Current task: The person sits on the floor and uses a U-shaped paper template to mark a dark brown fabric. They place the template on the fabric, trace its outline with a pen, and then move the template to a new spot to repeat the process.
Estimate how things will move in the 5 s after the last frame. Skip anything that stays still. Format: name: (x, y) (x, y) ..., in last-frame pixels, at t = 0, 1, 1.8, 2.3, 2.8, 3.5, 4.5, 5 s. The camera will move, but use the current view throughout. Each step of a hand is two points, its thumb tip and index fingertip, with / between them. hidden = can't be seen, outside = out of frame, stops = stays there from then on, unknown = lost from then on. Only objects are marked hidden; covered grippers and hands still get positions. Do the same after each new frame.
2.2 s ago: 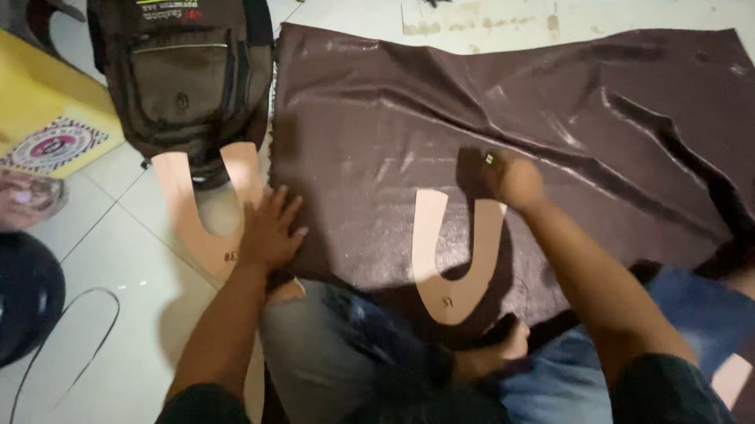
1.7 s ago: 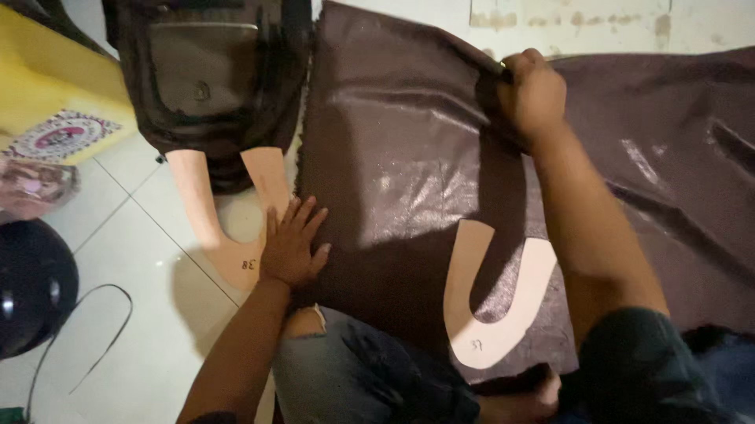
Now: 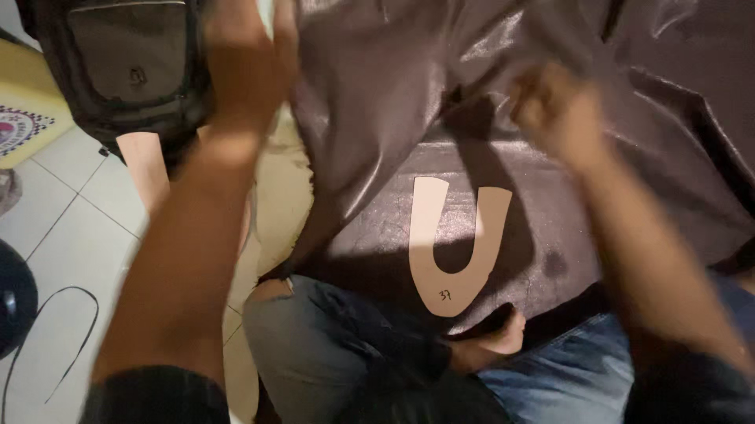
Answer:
U-shaped paper template marked 37: (449, 283) (449, 283) (449, 283) (454, 281) (546, 262) (465, 249) (451, 238) (451, 239)
dark brown fabric sheet: (519, 147) (516, 149) (499, 151) (513, 201) stops
thin pen: hidden (484, 238) (541, 101) (496, 247) (499, 236) (504, 221) (512, 215) (511, 218)
left hand: (283, 6)/outside (243, 58)/(218, 41) (376, 112)/(363, 74) (412, 240)/(408, 241) (407, 234)/(398, 218) (401, 228)/(393, 198) (407, 227)/(402, 192) (403, 222)/(402, 192)
right hand: (537, 84)/(525, 80) (475, 244)/(505, 215) (509, 110)/(546, 65) (498, 254)/(500, 249) (569, 233)/(590, 228) (495, 224)/(509, 212) (494, 221)/(496, 199) (483, 228)/(495, 198)

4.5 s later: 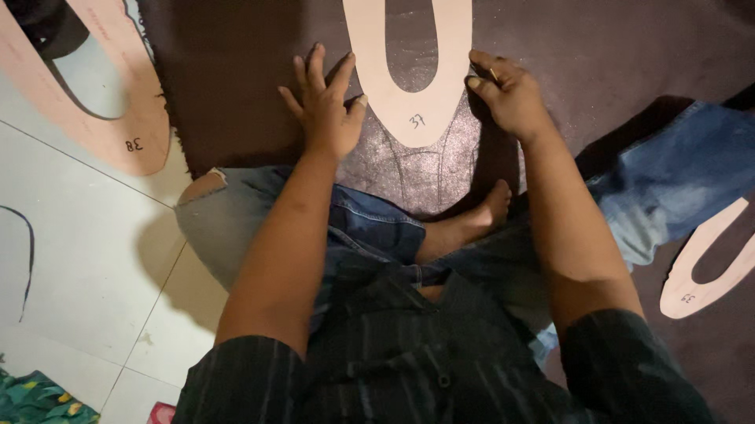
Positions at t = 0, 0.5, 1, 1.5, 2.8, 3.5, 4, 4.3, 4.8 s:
thin pen: (492, 73) (491, 76) (492, 76) (490, 75) (490, 76) (488, 78) (488, 78) (484, 76) (410, 46)
left hand: (366, 102)/(354, 55) (360, 96)/(354, 54) (367, 100)/(353, 58) (368, 103)/(353, 60) (370, 102)/(353, 59) (369, 101)/(353, 59) (369, 103)/(354, 60) (369, 100)/(380, 73) (397, 126)/(392, 102)
right hand: (471, 83)/(473, 54) (457, 94)/(471, 52) (458, 95)/(472, 52) (462, 96)/(471, 55) (467, 91)/(472, 53) (468, 93)/(471, 54) (467, 96)/(471, 55) (463, 98)/(474, 54) (405, 51)/(410, 50)

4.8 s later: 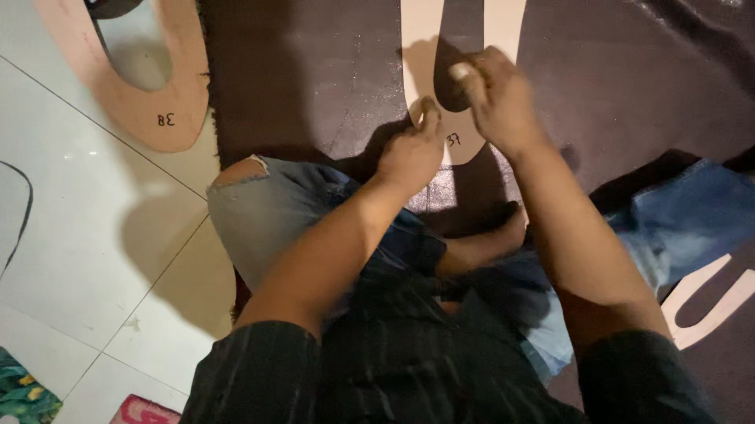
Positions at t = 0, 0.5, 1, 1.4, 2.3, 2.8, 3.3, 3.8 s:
U-shaped paper template marked 37: (455, 122) (462, 142) (457, 127) stops
thin pen: (462, 68) (417, 96) (413, 47) (413, 18) outside outside outside outside
left hand: (430, 142)/(427, 119) (438, 145)/(435, 141) (438, 138)/(436, 124) (436, 131)/(438, 113) (435, 125)/(434, 100) (430, 128)/(428, 89) stops
right hand: (459, 73)/(460, 73) (415, 97)/(416, 94) (417, 51)/(416, 54) (415, 23)/(416, 25) outside outside outside outside

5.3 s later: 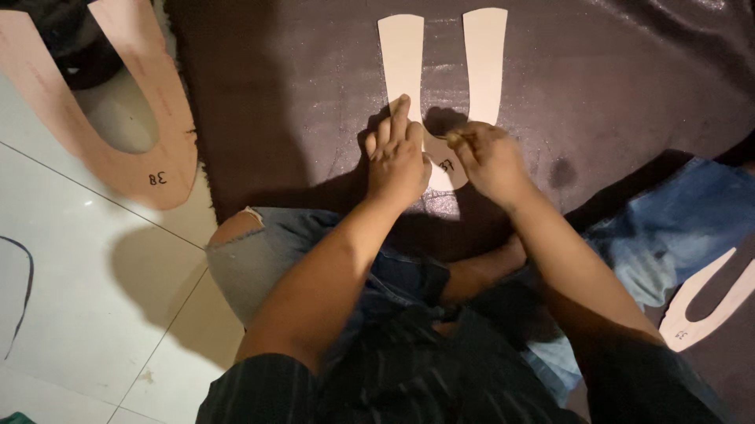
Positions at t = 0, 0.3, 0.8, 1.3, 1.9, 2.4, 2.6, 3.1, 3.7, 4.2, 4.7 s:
thin pen: (447, 138) (456, 140) (480, 99) (483, 117) (484, 49) (483, 17) (481, 17) (484, 13) (518, 6) (501, 3) (514, 6)
left hand: (423, 160)/(417, 135) (423, 160)/(416, 135) (425, 157)/(415, 132) (425, 159)/(416, 132) (423, 158)/(417, 136) (426, 159)/(418, 128) (426, 161)/(417, 128) (424, 159)/(416, 126) (432, 159)/(405, 104) (433, 159)/(403, 109) (432, 159)/(402, 109)
right hand: (452, 138)/(458, 133) (463, 140)/(462, 131) (488, 96)/(494, 92) (490, 121)/(489, 117) (490, 53)/(490, 48) (484, 8)/(485, 14) (486, 6)/(487, 9) (488, 3)/outside outside/(517, 0) outside (515, 2)/outside

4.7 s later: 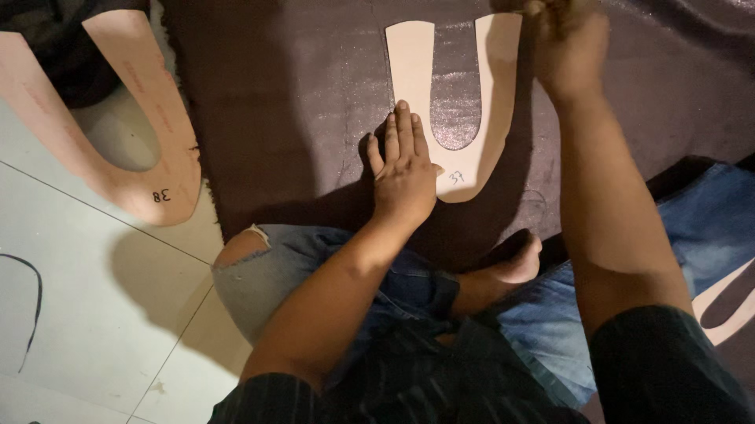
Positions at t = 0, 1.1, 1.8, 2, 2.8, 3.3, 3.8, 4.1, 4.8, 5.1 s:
thin pen: (528, 8) (533, 15) (527, 92) (524, 107) (500, 178) (487, 201) (472, 210) (480, 202) (434, 194) (476, 201)
left hand: (441, 168)/(409, 117) (440, 167)/(411, 115) (440, 168)/(410, 117) (440, 168)/(410, 116) (438, 165)/(409, 113) (438, 166)/(410, 114) (437, 166)/(407, 115) (435, 166)/(409, 116) (422, 159)/(412, 111) (436, 166)/(409, 115)
right hand: (530, 4)/outside (546, 16)/(541, 8) (537, 97)/(530, 90) (528, 109)/(530, 106) (503, 181)/(507, 184) (493, 205)/(496, 208) (476, 217)/(476, 212) (480, 209)/(479, 203) (438, 203)/(441, 195) (483, 204)/(482, 200)

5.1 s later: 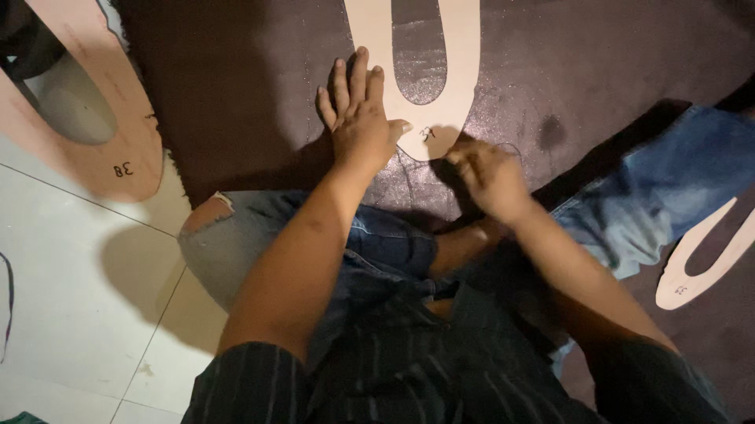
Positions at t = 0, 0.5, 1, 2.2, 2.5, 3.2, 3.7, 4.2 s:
U-shaped paper template marked 37: (422, 117) (421, 113) (422, 112) (429, 110) (431, 105) (423, 106) (415, 97) (461, 135)
thin pen: (452, 158) (437, 161) (396, 143) (387, 108) (397, 122) (467, 119) (440, 143) hidden
left hand: (408, 125)/(376, 72) (402, 123)/(376, 72) (386, 105)/(377, 71) (430, 171)/(419, 138) (429, 175)/(422, 153) (421, 173)/(420, 145) (396, 76)/(392, 85) (407, 119)/(418, 117)
right hand: (459, 161)/(457, 156) (439, 165)/(446, 160) (408, 151)/(405, 142) (396, 114)/(389, 105) (399, 125)/(397, 118) (470, 118)/(460, 116) (442, 155)/(432, 134) (509, 122)/(499, 109)

